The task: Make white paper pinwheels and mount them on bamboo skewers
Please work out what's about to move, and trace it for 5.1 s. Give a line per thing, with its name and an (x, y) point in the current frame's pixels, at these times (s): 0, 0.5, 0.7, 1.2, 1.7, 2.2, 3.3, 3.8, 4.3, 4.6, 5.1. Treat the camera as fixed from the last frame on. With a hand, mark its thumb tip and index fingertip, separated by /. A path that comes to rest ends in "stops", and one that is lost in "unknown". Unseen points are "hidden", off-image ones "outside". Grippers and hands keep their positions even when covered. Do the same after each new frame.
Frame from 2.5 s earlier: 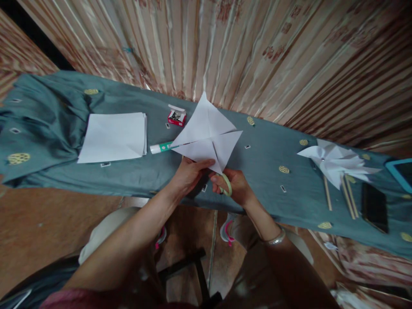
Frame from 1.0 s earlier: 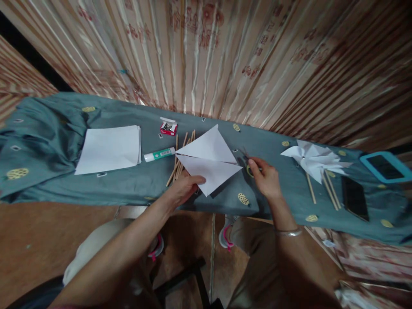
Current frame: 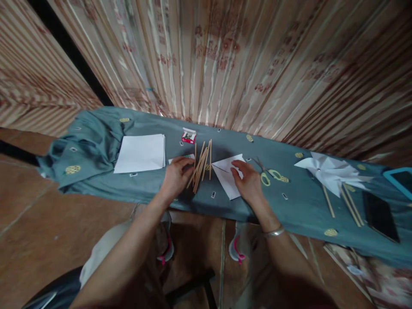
white paper square with diagonal cuts: (230, 173) (239, 174) stops
green and white glue stick: (183, 160) (187, 157) (206, 163) (223, 174) (269, 161) (258, 163) (241, 167) (241, 165) (243, 168) (240, 169) (246, 170)
white glue stick cap: (171, 161) (177, 162) (193, 168) (213, 183) (213, 178) hidden hidden hidden hidden hidden hidden
left hand: (193, 168)/(197, 163) (184, 165)/(184, 159) (203, 172)/(201, 165) (224, 185)/(219, 191) (220, 184)/(217, 179) (228, 179)/(234, 177) (233, 181)/(232, 172) stops
right hand: (233, 168)/(228, 164) (207, 168)/(203, 166) (206, 166)/(204, 161) (218, 170)/(216, 170) (273, 151)/(265, 158) (250, 161)/(251, 162) (233, 173)/(235, 173) (233, 171)/(235, 169) (235, 174)/(236, 172) (233, 176)/(234, 173) (237, 176)/(238, 173)

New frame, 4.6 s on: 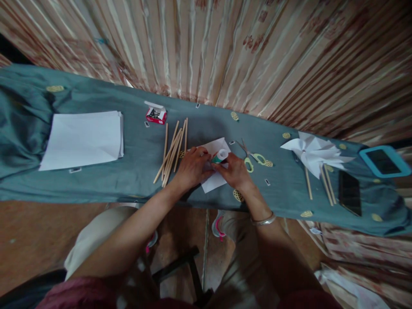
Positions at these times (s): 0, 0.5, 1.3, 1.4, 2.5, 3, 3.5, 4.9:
green and white glue stick: (218, 158) (224, 159) (225, 155) (225, 155) (235, 154) (249, 148) (219, 153) (166, 151)
right hand: (212, 164)/(214, 161) (216, 165)/(217, 161) (216, 161)/(219, 160) (216, 162)/(218, 160) (224, 160)/(225, 156) (235, 149)/(233, 150) (212, 153)/(209, 152) (207, 166)/(204, 163)

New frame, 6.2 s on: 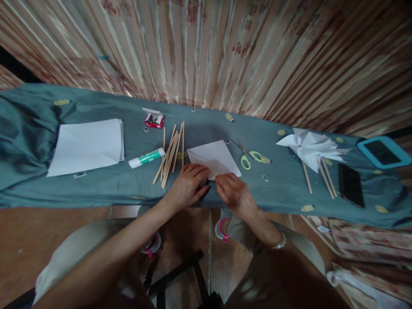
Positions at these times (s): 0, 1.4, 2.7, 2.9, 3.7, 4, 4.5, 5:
right hand: (218, 184)/(212, 184) (221, 184)/(220, 185) (221, 179)/(215, 178) (221, 178)/(215, 178) (221, 177)/(214, 179) (220, 177)/(216, 181) (215, 183)/(212, 184) (214, 183)/(212, 185)

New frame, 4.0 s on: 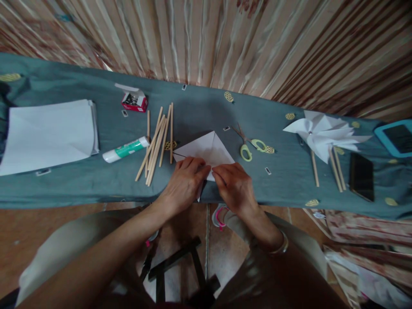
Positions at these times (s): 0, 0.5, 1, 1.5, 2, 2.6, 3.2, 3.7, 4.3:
white paper square with diagonal cuts: (210, 157) (210, 157) (210, 157) (211, 158) (209, 160) (202, 170) (195, 174) (198, 175) (197, 172)
left hand: (204, 176)/(211, 169) (206, 176)/(210, 170) (206, 175)/(210, 171) (203, 175)/(212, 170) (196, 171)/(210, 163) (176, 169)/(187, 158) (166, 177)/(177, 164) (183, 186)/(195, 179) (187, 186)/(197, 180)
right hand: (215, 172)/(210, 175) (208, 178)/(206, 179) (208, 178)/(206, 179) (228, 161)/(224, 151) (226, 160)/(223, 150) (228, 175)/(219, 171) (220, 186)/(213, 186) (220, 193)/(209, 187) (211, 180)/(207, 182)

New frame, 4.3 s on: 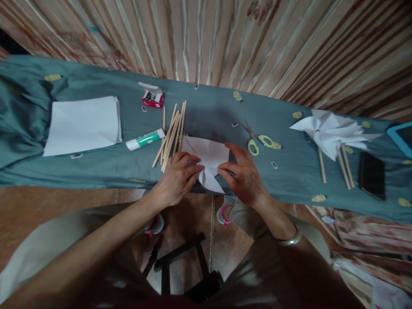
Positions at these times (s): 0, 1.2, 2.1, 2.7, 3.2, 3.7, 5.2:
white paper square with diagonal cuts: (207, 161) (207, 160) (207, 157) (210, 159) (204, 162) (199, 165) (231, 154)
left hand: (198, 173)/(206, 170) (200, 172)/(208, 166) (204, 170)/(207, 167) (205, 162)/(205, 164) (191, 158)/(195, 156) (187, 172)/(189, 175) (208, 162)/(219, 155)
right hand: (219, 169)/(216, 172) (215, 164)/(214, 167) (210, 171)/(204, 169) (225, 156)/(222, 144) (222, 149)/(220, 147) (209, 152)/(210, 139) (238, 179)/(229, 173)

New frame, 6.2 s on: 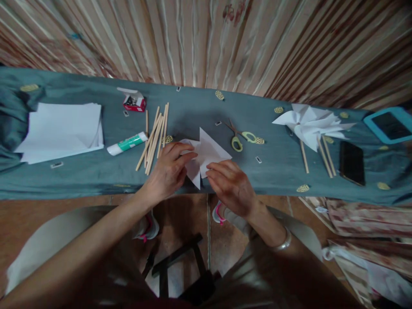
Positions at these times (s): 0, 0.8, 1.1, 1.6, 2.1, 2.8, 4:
left hand: (182, 164)/(199, 157) (171, 173)/(189, 158) (170, 171)/(188, 159) (184, 167)/(195, 160) (197, 169)/(202, 163) (199, 170)/(202, 165) (191, 160)/(196, 154)
right hand: (209, 175)/(204, 176) (205, 167)/(204, 161) (205, 165)/(204, 161) (206, 164)/(204, 161) (206, 164)/(204, 160) (207, 165)/(204, 161) (210, 158)/(210, 157)

